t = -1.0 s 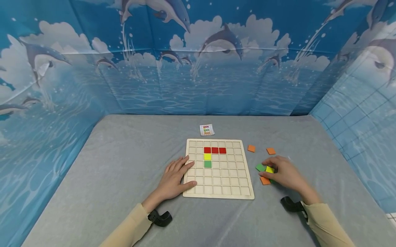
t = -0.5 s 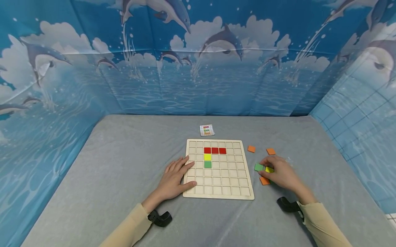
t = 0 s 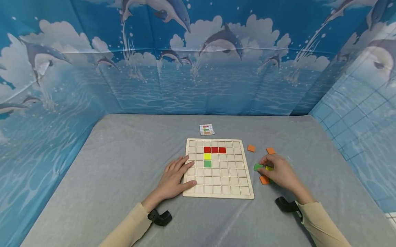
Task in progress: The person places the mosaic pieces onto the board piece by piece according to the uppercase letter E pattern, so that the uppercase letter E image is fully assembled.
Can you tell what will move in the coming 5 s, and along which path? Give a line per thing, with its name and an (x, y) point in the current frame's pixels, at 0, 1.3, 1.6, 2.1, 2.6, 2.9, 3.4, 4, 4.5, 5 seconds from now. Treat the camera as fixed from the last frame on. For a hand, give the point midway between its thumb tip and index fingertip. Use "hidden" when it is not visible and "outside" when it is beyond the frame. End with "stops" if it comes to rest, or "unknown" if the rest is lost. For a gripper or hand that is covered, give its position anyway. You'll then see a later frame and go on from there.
green square tile: (258, 167) (216, 164) stops
green square tile: hidden (273, 179) (273, 179) (273, 179) (273, 179) (273, 179) (273, 179) (272, 178) (268, 175) (266, 174)
right hand: (265, 168) (224, 163) (223, 163) (224, 166) (229, 175) (246, 177) (278, 186) (278, 180) (273, 176) (271, 176)

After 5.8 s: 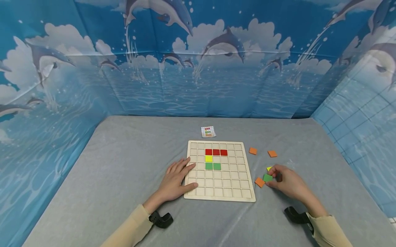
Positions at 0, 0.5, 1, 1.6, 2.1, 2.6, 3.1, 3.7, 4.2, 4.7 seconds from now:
green square tile: (268, 178) (268, 178) (267, 170) (246, 168) (231, 168) (226, 167) stops
right hand: (273, 181) (276, 178) (273, 169) (252, 168) (238, 168) (234, 167) (232, 166) (231, 167) (236, 171) (256, 171)

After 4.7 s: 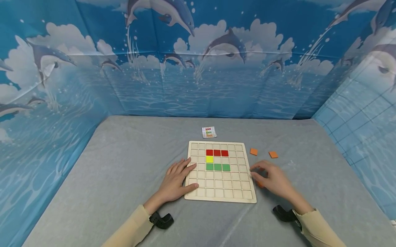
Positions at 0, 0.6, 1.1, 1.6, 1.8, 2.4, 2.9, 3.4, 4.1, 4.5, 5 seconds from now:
yellow square tile: (273, 172) (273, 172) (273, 172) (273, 172) (273, 173) (261, 170) (234, 173) (216, 174) (210, 175) stops
right hand: (257, 171) (275, 172) (278, 173) (277, 174) (276, 173) (264, 171) (240, 173) (223, 173) (216, 173) stops

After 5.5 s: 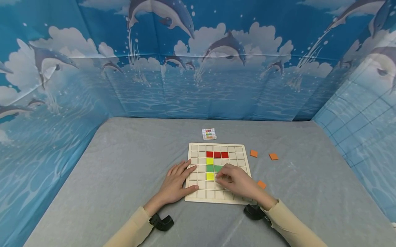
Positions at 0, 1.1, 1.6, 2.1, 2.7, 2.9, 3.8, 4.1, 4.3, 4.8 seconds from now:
orange square tile: (262, 185) (262, 185) (261, 185) (260, 184) (246, 175) (230, 179) (210, 184) stops
right hand: (223, 180) (265, 187) (268, 187) (266, 185) (249, 177) (235, 181) (217, 184) stops

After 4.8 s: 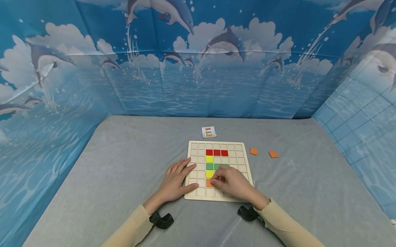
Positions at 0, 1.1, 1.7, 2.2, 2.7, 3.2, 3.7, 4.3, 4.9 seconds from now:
orange square tile: (254, 151) (254, 152) (254, 156) (256, 159) (248, 161) (223, 180) (219, 184) stops
right hand: (218, 182) (256, 151) (259, 156) (262, 159) (253, 162) (230, 180) (227, 183) (227, 182) (229, 180)

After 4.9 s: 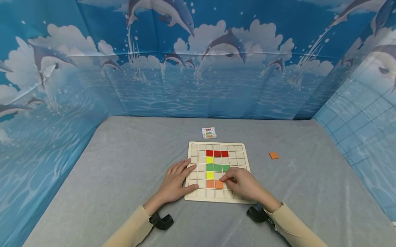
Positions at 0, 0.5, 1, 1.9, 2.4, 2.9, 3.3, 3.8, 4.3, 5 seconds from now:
orange square tile: (274, 156) (274, 156) (274, 156) (274, 156) (273, 157) (272, 159) (270, 161) (252, 161) (230, 182) (228, 186)
right hand: (228, 181) (230, 181) (250, 161) (274, 156) (277, 156) (279, 159) (274, 162) (257, 162) (237, 182) (235, 185)

